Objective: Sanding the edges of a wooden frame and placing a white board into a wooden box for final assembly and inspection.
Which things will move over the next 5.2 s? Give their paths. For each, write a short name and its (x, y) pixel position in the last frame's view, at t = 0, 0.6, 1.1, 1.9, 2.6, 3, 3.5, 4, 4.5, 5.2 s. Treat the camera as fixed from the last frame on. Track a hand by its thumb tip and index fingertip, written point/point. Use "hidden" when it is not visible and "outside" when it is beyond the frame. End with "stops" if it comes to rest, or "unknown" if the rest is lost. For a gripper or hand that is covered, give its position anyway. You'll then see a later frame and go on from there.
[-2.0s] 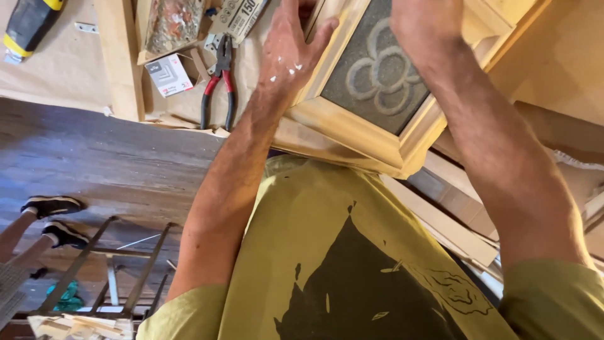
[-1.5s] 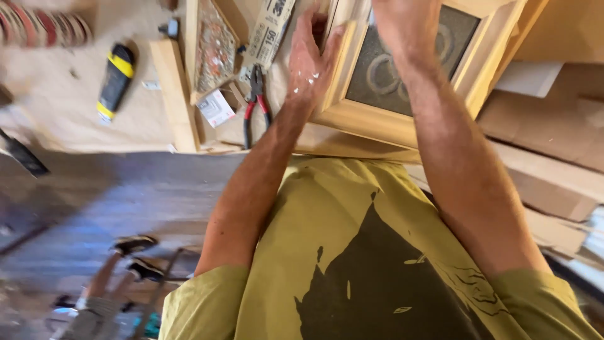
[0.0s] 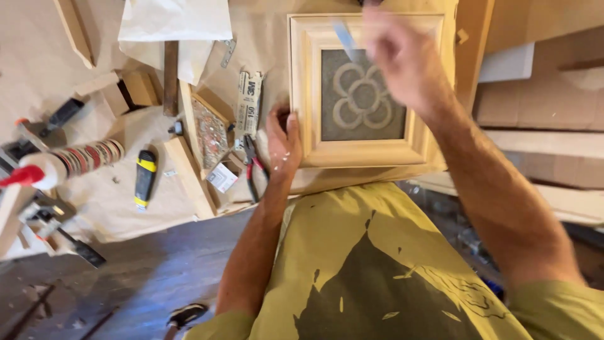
wooden frame with flower tile: (364, 92) (369, 93) (375, 121) (437, 145) (395, 142) (381, 132) (375, 112) (372, 103) stops
left hand: (292, 116)/(279, 106) (274, 108)/(273, 93) (284, 135)/(298, 130) (280, 135)/(315, 138) (313, 137)/(293, 100) (309, 129)/(292, 97) (306, 112)/(286, 87) (302, 107)/(284, 84) (340, 125)/(325, 72) (357, 159)/(346, 111)
right hand: (380, 51)/(373, 45) (452, 88)/(434, 79) (472, 95)/(430, 110) outside/(582, 98) (472, 110)/(487, 72) (453, 100)/(446, 76) (436, 79)/(439, 52) (436, 75)/(427, 62) (404, 103)/(407, 53) (363, 76)/(362, 65)

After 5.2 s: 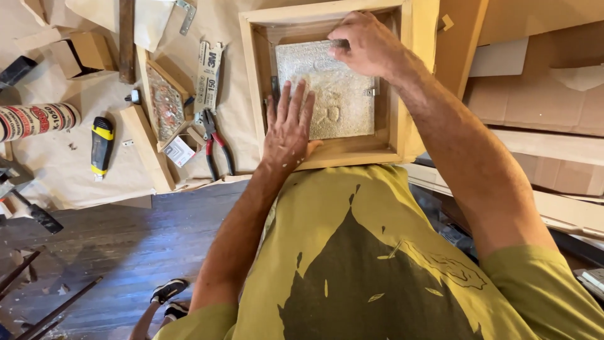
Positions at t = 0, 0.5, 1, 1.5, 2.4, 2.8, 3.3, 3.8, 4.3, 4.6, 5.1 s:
left hand: (324, 144)/(312, 91) (323, 142)/(312, 97) (325, 142)/(311, 104) (283, 110)/(256, 80) (280, 101)/(247, 84) (246, 134)/(251, 133) (246, 135)/(248, 133) (247, 133)/(248, 132) (246, 134)/(248, 133) (247, 134)/(248, 134) (251, 135)/(251, 134)
right hand: (331, 55)/(331, 43) (333, 58)/(333, 42) (332, 62)/(333, 41) (383, 75)/(407, 46) (383, 93)/(407, 77) (425, 115)/(421, 125) (429, 113)/(423, 125) (432, 112)/(423, 134) (429, 115)/(422, 123) (433, 114)/(421, 137) (423, 112)/(415, 132)

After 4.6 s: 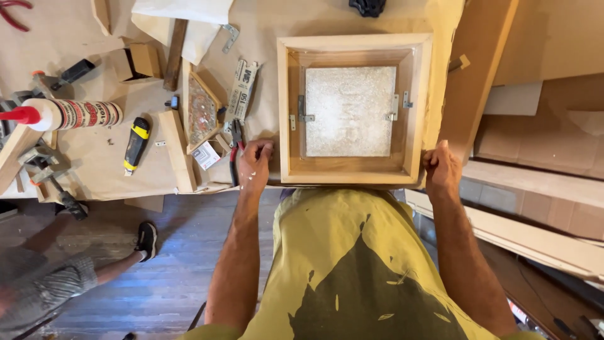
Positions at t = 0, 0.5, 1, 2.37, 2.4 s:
left hand: (268, 144)/(269, 144) (271, 146)/(271, 145) (215, 105)/(225, 108) outside outside
right hand: (446, 141)/(434, 162) (437, 139)/(428, 157) (433, 140)/(429, 158) outside outside

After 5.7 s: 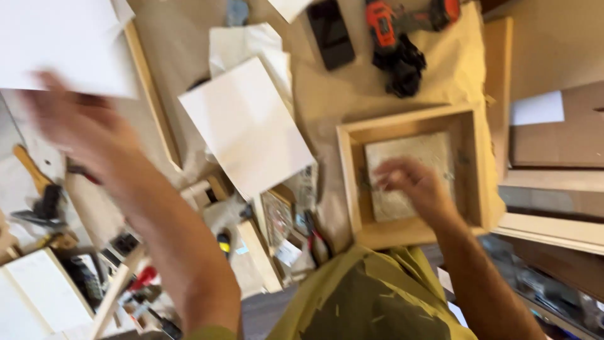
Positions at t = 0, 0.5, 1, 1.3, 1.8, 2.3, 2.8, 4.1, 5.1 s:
white board: (61, 42) (425, 194) (411, 172) (410, 167) (409, 156) (409, 156) (409, 157) (409, 156) (417, 160)
left hand: (63, 85)/(50, 78) (380, 210)/(360, 185) (381, 215)/(384, 197) (380, 208)/(386, 193) (378, 198)/(383, 187) (399, 197)/(408, 188) (402, 194)/(415, 177) (411, 228)/(412, 202) (417, 210)/(419, 184)
right hand: (390, 178)/(381, 172) (469, 205)/(486, 176) (449, 214)/(449, 182) (448, 207)/(447, 179) (445, 195)/(445, 166) (444, 196)/(445, 165) (443, 198)/(445, 167) (448, 191)/(441, 169) (450, 206)/(443, 179)

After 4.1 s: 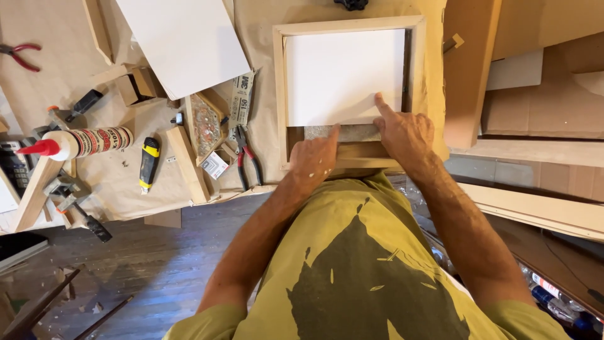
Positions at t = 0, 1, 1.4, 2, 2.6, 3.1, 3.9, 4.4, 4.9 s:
left hand: (330, 149)/(339, 126) (338, 130)/(348, 107) (338, 130)/(348, 106) (334, 124)/(346, 103) (329, 115)/(347, 104) (287, 151)/(286, 146) (302, 154)/(301, 135) (304, 167)/(304, 141) (305, 167)/(304, 142)
right hand: (378, 121)/(376, 98) (374, 134)/(375, 106) (379, 125)/(378, 105) (385, 125)/(378, 105) (389, 123)/(378, 104) (388, 120)/(377, 104) (379, 124)/(376, 104) (380, 125)/(377, 104) (395, 98)/(409, 76)

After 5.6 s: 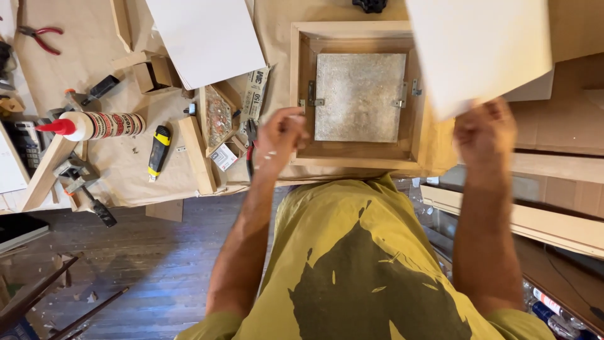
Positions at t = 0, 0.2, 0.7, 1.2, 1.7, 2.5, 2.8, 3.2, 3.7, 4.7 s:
white board: (479, 42) (407, 62) (349, 95) (344, 101) (342, 98) (350, 96) (374, 101) (379, 97) (378, 98) (193, 18)
left hand: (297, 124)/(299, 110) (352, 135)/(330, 102) (314, 142)/(300, 113) (313, 142)/(302, 120) (324, 161)/(321, 158) (317, 155)/(316, 151) (334, 150)/(330, 130) (342, 145)/(337, 125) (339, 143)/(336, 122) (188, 72)/(179, 63)
right hand: (468, 105)/(480, 109) (387, 145)/(397, 141) (385, 150)/(390, 125) (379, 146)/(383, 120) (377, 145)/(382, 118) (385, 146)/(392, 127) (408, 153)/(417, 135) (412, 152)/(424, 134) (407, 148)/(415, 127) (403, 129)/(410, 117)

